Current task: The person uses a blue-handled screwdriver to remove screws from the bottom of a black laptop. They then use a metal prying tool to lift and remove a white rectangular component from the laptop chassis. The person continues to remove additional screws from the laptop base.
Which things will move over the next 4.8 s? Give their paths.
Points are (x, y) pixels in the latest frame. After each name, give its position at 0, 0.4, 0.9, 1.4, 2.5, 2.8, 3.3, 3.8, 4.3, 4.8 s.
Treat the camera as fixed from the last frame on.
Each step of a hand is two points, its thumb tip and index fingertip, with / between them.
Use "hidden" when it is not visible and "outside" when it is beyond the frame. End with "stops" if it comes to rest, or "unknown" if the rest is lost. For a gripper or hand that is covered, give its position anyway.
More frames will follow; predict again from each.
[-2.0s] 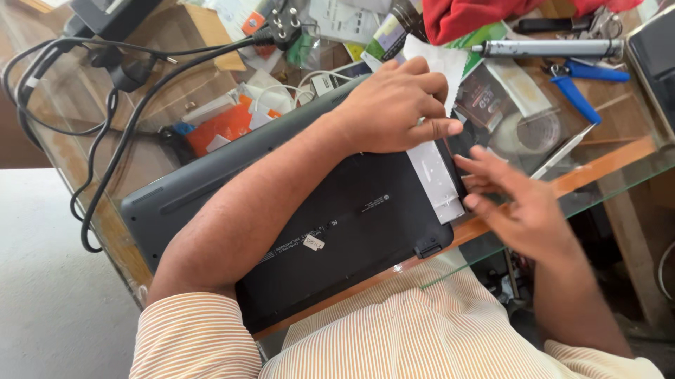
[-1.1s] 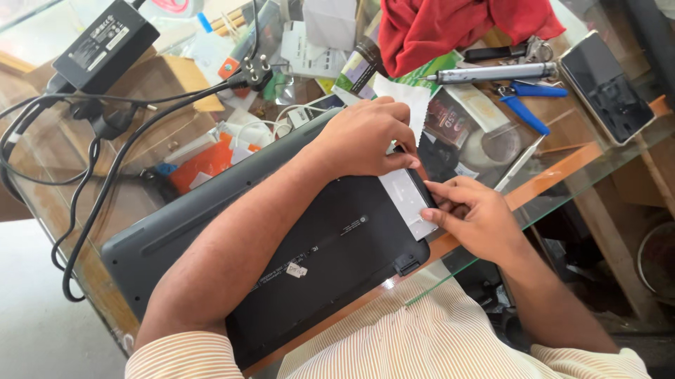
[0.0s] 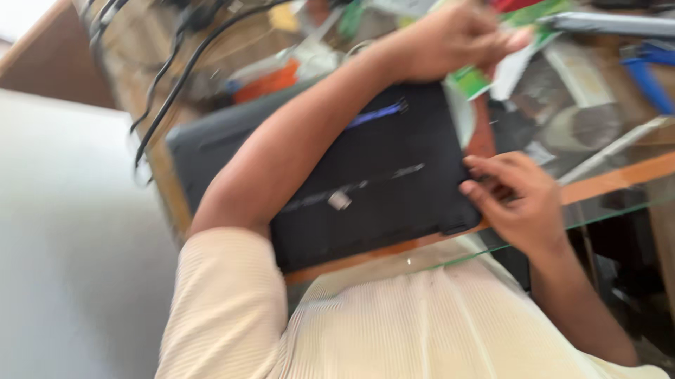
black laptop: (332, 174) (332, 174) (332, 174) (332, 174) (340, 162) (329, 173) (332, 169) (365, 141) stops
blue-handled screwdriver: (374, 115) (374, 115) (374, 115) (445, 26) (474, 35) (495, 25) (568, 5) (442, 61) (309, 120) (369, 195)
white tissue: (508, 65) (508, 46) (508, 46) (508, 46) (508, 46) (508, 46) (508, 46) hidden hidden hidden
right hand: (466, 186)/(471, 161) (471, 179)/(478, 160) (397, 142)/(400, 109) (453, 40)/(450, 48) (483, 2)/(463, 30) outside/(504, 9) outside/(571, 21) unknown

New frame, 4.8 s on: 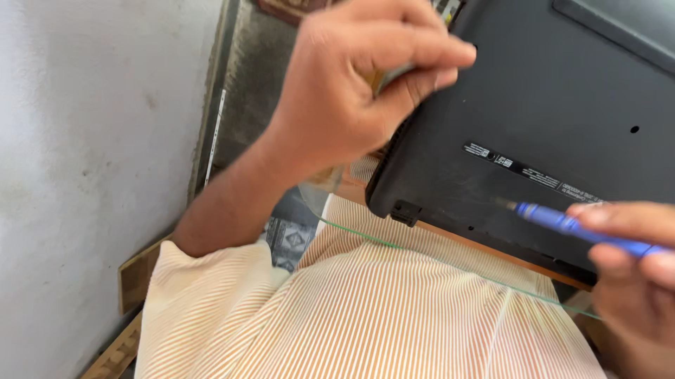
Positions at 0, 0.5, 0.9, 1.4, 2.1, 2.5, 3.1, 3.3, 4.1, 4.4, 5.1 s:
blue-handled screwdriver: (585, 228) (642, 292) (651, 332) (574, 340) (554, 292) (581, 254) (569, 232) (567, 232) (563, 228) (562, 236) (570, 224)
left hand: (444, 75)/(454, 62) (413, 210)/(413, 203) (473, 235)/(474, 236) (488, 254)/(491, 257) (486, 210)/(483, 208) (494, 176)/(493, 168) (496, 172)/(490, 166) (497, 173)/(490, 167) (472, 167)/(484, 165) (463, 162)/(478, 163) (502, 181)/(528, 174)
right hand: (628, 245)/(625, 225) (632, 315)/outside (624, 336)/outside (548, 332)/(605, 355) (566, 277)/(573, 291) (565, 226)/(575, 237) (580, 207)/(571, 223) (581, 205)/(572, 219) (560, 204)/(554, 214) (528, 215)/(556, 217) (527, 217)/(558, 213)

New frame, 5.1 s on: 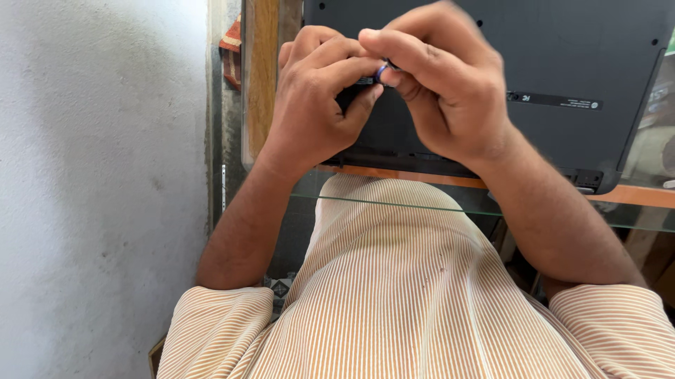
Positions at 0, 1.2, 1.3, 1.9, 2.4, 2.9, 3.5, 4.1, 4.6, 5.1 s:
blue-handled screwdriver: (385, 72) (442, 60) (590, 24) (641, 107) (638, 87) (609, 111) (603, 121) (589, 114) (588, 96) (585, 98)
left hand: (371, 90)/(378, 70) (397, 103)/(377, 28) (414, 105)/(398, 50) (497, 99)/(482, 104) (500, 92)/(505, 79) (501, 73)/(510, 77) (511, 75)/(513, 80) (507, 86)/(516, 83) (502, 86)/(508, 82) (509, 93)/(513, 88)
right hand: (371, 92)/(372, 66) (445, 58)/(462, 28) (590, 31)/(618, 14) (657, 106)/outside (649, 93)/outside (633, 123)/outside (621, 136)/outside (583, 126)/(622, 121) (583, 100)/(611, 97) (576, 92)/(591, 95)

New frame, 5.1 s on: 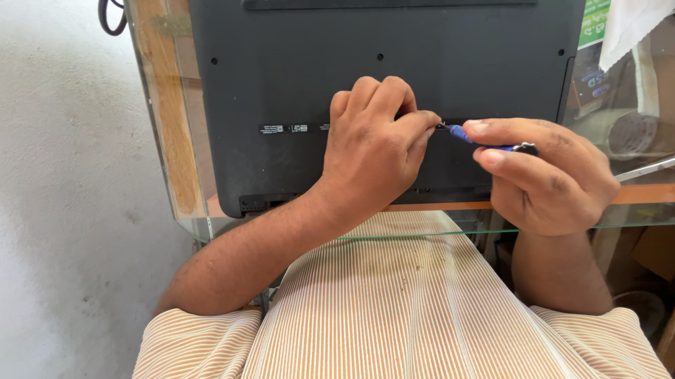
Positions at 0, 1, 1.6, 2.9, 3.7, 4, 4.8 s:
blue-handled screwdriver: (487, 142) (523, 142) (504, 144) (461, 133) (467, 136) (469, 131) (499, 111)
left hand: (429, 126)/(432, 122) (438, 126)/(433, 127) (429, 136)/(431, 123) (380, 122)/(386, 109) (420, 108)/(419, 101) (342, 116)/(326, 104) (226, 181)/(206, 179)
right hand: (482, 133)/(489, 142) (529, 153)/(565, 143) (511, 152)/(546, 139) (444, 137)/(470, 118) (447, 140)/(477, 117) (457, 136)/(483, 116) (486, 113)/(496, 101)

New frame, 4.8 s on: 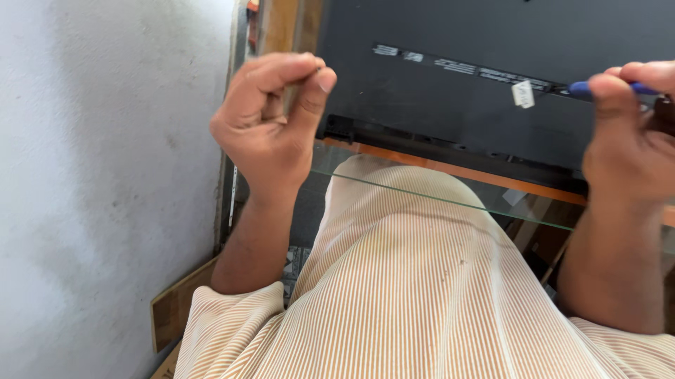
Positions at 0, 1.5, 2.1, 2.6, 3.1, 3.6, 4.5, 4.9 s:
blue-handled screwdriver: (622, 89) (583, 225) (580, 258) (588, 215) (579, 204) (584, 202) (572, 194) (574, 195)
left hand: (326, 78)/(309, 67) (513, 198)/(512, 188) (508, 208)/(505, 205) (519, 180)/(518, 172) (521, 176)/(514, 163) (521, 177)/(504, 172) (522, 177)/(510, 168) (522, 177)/(513, 169)
right hand: (604, 90)/(624, 77) (553, 230)/(662, 236) (542, 248)/(622, 278) (566, 213)/(634, 226) (556, 202)/(607, 203) (558, 197)/(608, 199) (542, 191)/(607, 191) (544, 190)/(604, 188)

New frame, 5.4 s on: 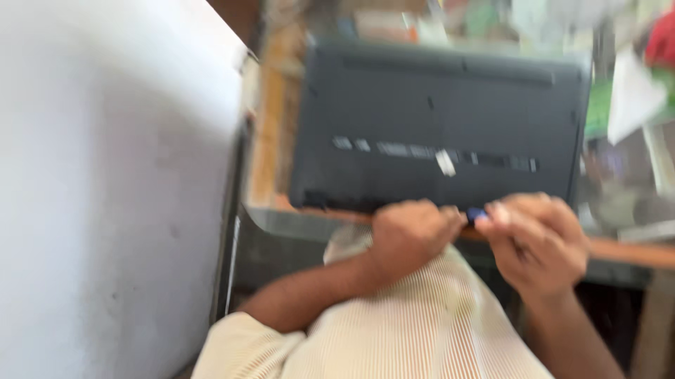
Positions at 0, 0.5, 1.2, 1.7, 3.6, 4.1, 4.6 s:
blue-handled screwdriver: (480, 215) (479, 215) (482, 227) (482, 220) (464, 244) (478, 245) (490, 260)
left hand: (464, 221)/(455, 216) (464, 220)/(456, 211) (465, 224)/(460, 213) (466, 221)/(459, 211) (468, 234)/(465, 227) (474, 233)/(475, 224) (476, 241)/(474, 231)
right hand: (486, 211)/(501, 205) (480, 215)/(492, 201) (470, 233)/(483, 221) (479, 224)/(495, 212) outside unknown

